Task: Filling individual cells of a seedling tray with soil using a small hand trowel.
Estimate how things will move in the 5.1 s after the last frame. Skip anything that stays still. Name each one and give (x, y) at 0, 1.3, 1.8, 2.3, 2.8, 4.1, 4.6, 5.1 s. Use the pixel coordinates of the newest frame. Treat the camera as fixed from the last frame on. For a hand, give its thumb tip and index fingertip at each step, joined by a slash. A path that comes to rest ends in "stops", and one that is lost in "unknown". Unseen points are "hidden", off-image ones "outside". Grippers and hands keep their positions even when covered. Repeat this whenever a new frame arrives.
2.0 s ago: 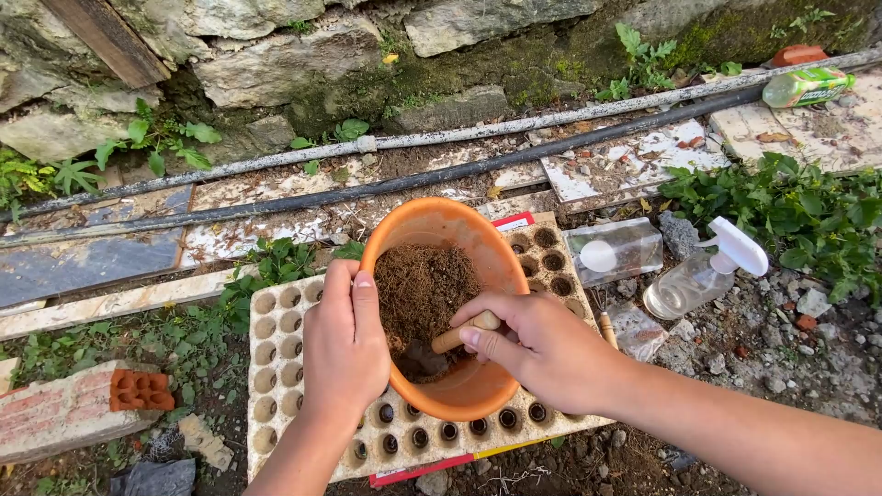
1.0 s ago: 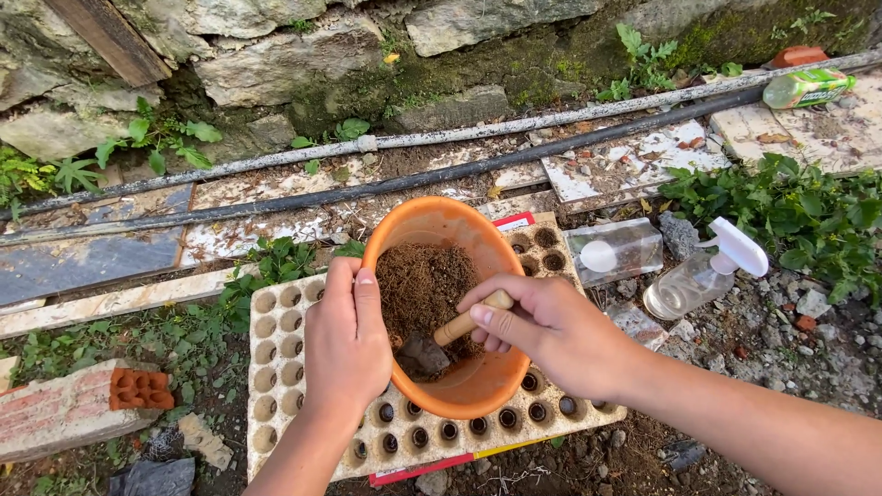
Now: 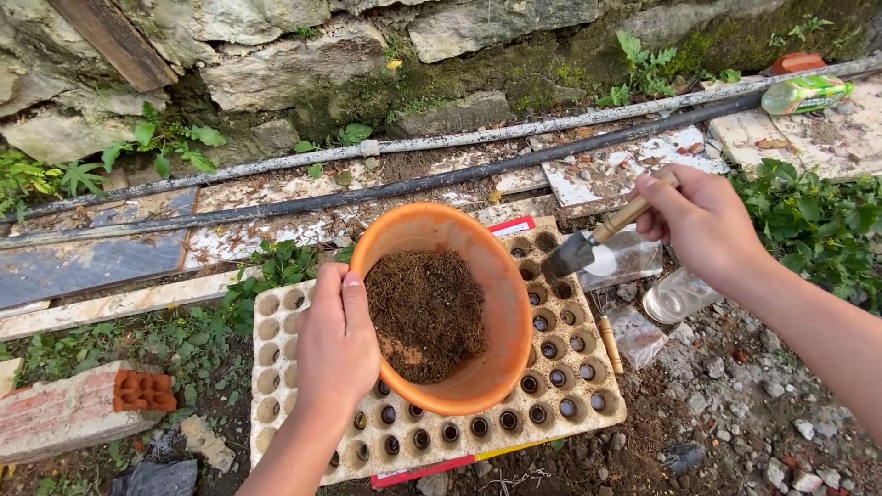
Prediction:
small wooden-handled trowel: (606, 229) (575, 256) (583, 253) (571, 264) (570, 259) (575, 264) stops
right hand: (643, 182)/(633, 210) (578, 243)/(583, 244) (581, 253)/(578, 251) (571, 271)/(568, 272) (576, 257)/(577, 258) (578, 250)/(596, 261) (583, 238)/(604, 255) (580, 240)/(601, 255)

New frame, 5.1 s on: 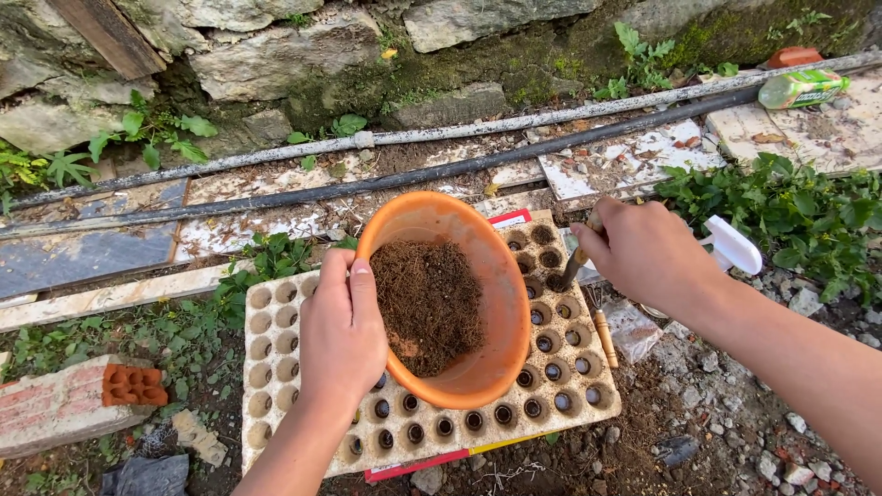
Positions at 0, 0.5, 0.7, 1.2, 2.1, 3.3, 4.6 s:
left hand: (360, 266)/(378, 278) (361, 266)/(379, 278) (360, 267)/(378, 279) (359, 265)/(377, 277) (365, 251)/(379, 264) (350, 267)/(360, 288) (366, 255)/(376, 275)
right hand: (582, 233)/(603, 248) (578, 239)/(597, 256) (577, 238)/(591, 257) (578, 241)/(595, 257) (575, 247)/(583, 252) (569, 247)/(572, 264) (565, 245)/(575, 261)

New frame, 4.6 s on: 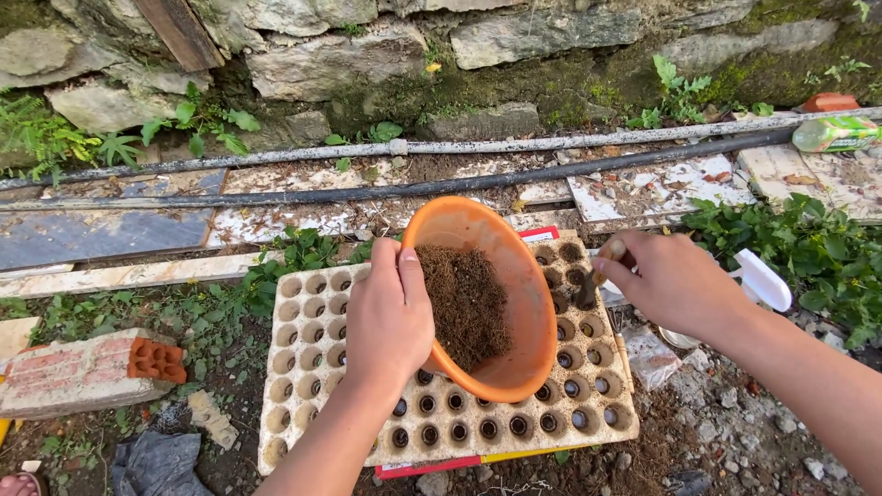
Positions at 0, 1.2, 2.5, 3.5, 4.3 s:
small wooden-handled trowel: (598, 273) (598, 276) (607, 285) stops
left hand: (408, 253)/(415, 273) (406, 250)/(416, 267) (403, 247)/(410, 271) (436, 239)/(440, 259) (431, 239)/(435, 259)
right hand: (597, 263)/(605, 279) (605, 274)/(602, 276) (606, 286)/(610, 281) (607, 299)/(599, 287) (606, 287)/(604, 288)

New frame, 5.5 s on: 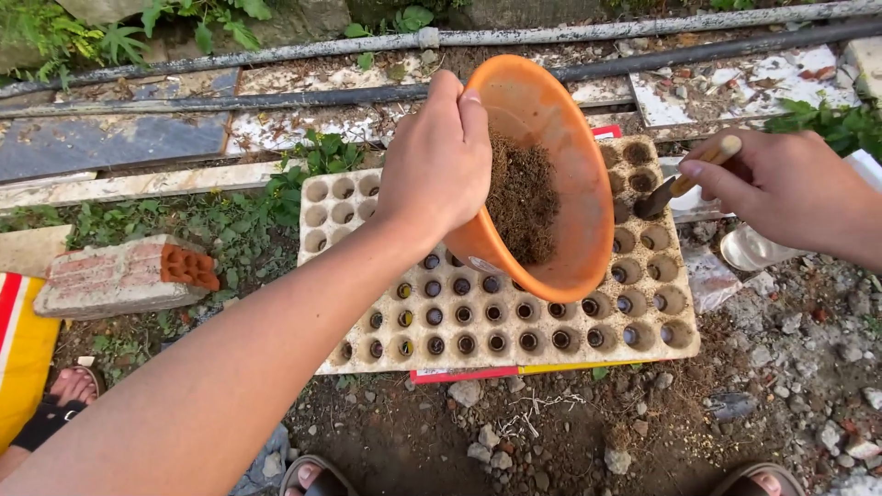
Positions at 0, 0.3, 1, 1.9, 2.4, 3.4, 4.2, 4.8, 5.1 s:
orange plastic pot of soil: (531, 180) (538, 178) (532, 176) (535, 198) stops
small wooden-handled trowel: (685, 178) (690, 176) (685, 179) (698, 129) (550, 253) (549, 235) (755, 134) (713, 194) (695, 192)
left hand: (469, 95)/(472, 127) (485, 93)/(488, 122) (472, 96)/(473, 129) (457, 172)/(464, 197) (460, 168)/(457, 180) (474, 169)/(468, 188) (451, 164)/(450, 185) (458, 162)/(454, 180) (460, 156)/(459, 177)
right hand: (692, 167)/(690, 173) (695, 162)/(699, 174) (693, 181)/(693, 180) (738, 130)/(698, 135) (575, 266)/(551, 254) (588, 229)/(544, 235) (860, 68)/(810, 98) (742, 165)/(709, 199) (711, 173)/(697, 201)

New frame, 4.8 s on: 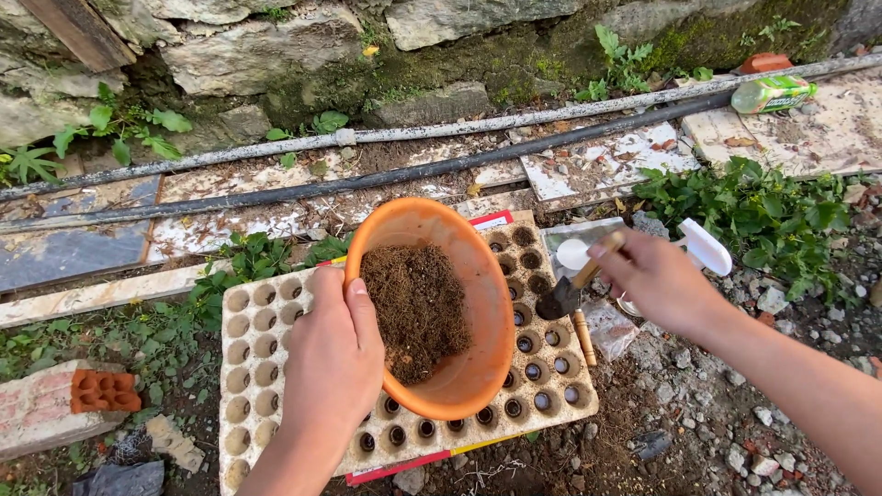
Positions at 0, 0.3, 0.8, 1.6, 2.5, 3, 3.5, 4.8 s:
small wooden-handled trowel: (582, 276) (565, 278) (567, 277) (463, 352) (459, 329) (555, 257) (591, 272) (566, 275)
right hand: (596, 253)/(581, 278) (572, 263)/(568, 284) (566, 265)/(573, 274) (482, 364)/(464, 348) (499, 316)/(470, 319) (614, 216)/(592, 228) (619, 258)/(611, 273) (568, 270)/(575, 259)

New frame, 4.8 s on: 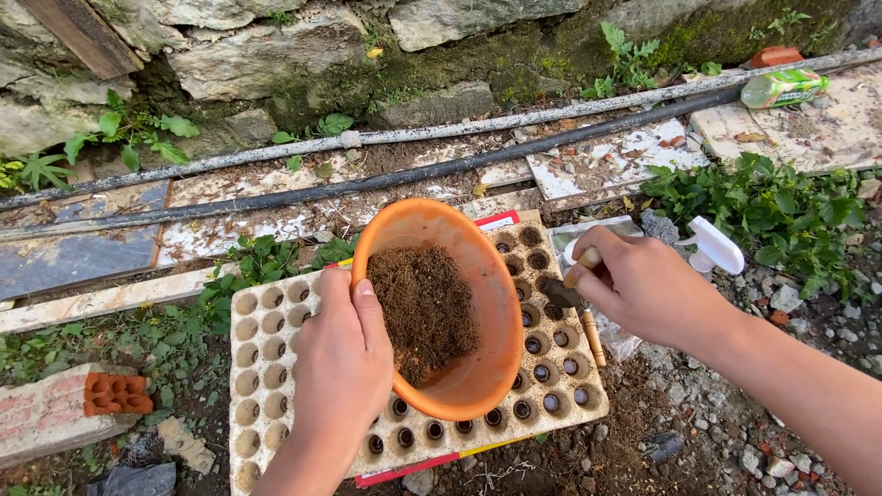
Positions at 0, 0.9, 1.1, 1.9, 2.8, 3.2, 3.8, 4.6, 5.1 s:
right hand: (574, 273)/(581, 262) (569, 282)/(570, 287) (576, 272)/(572, 281) (572, 278)/(570, 281) (572, 277)/(573, 277) (567, 287)/(567, 287) (566, 286)/(567, 285) (569, 290)/(570, 287) (564, 291)/(565, 292)

